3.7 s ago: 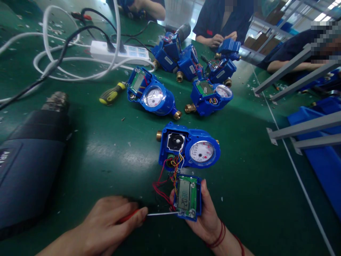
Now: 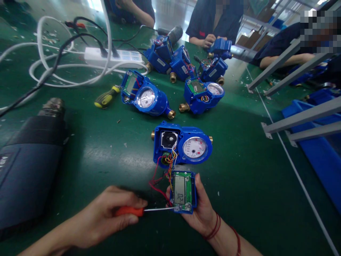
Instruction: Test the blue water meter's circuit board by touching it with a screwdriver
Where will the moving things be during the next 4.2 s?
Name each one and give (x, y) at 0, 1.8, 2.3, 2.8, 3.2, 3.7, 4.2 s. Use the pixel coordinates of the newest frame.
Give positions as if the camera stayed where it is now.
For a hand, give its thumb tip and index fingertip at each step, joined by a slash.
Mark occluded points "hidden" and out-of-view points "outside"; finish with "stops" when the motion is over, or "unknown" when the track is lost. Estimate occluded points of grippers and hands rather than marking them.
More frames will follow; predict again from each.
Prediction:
orange-handled screwdriver: (139, 211) hidden (135, 209) (128, 215) (118, 184) (121, 180) (121, 180)
LCD circuit board in blue holder: (184, 191) (182, 191) (183, 191) (186, 190) (176, 190) stops
right hand: (196, 173)/(176, 175) (193, 172)/(175, 175) (194, 171)/(176, 175) (201, 175)/(178, 174) (189, 190)/(177, 170) (187, 190)/(176, 169) (185, 194)/(175, 170)

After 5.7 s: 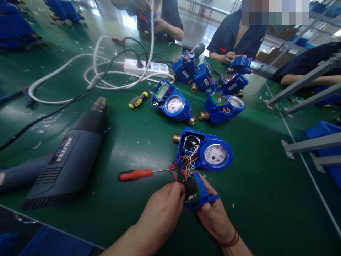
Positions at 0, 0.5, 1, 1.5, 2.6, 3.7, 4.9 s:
LCD circuit board in blue holder: (196, 191) (196, 195) (195, 204) (209, 197) (206, 195) (200, 197) (202, 197)
left hand: (179, 197)/(184, 200) (182, 200)/(184, 204) (192, 193)/(187, 201) (198, 198)/(193, 211) (194, 211)/(193, 209) (184, 200)/(184, 206) (182, 200)/(186, 198)
right hand: (206, 203)/(197, 174) (200, 214)/(194, 177) (194, 231)/(190, 183) (221, 210)/(202, 178) (217, 182)/(203, 177) (212, 212)/(198, 177) (221, 211)/(198, 176)

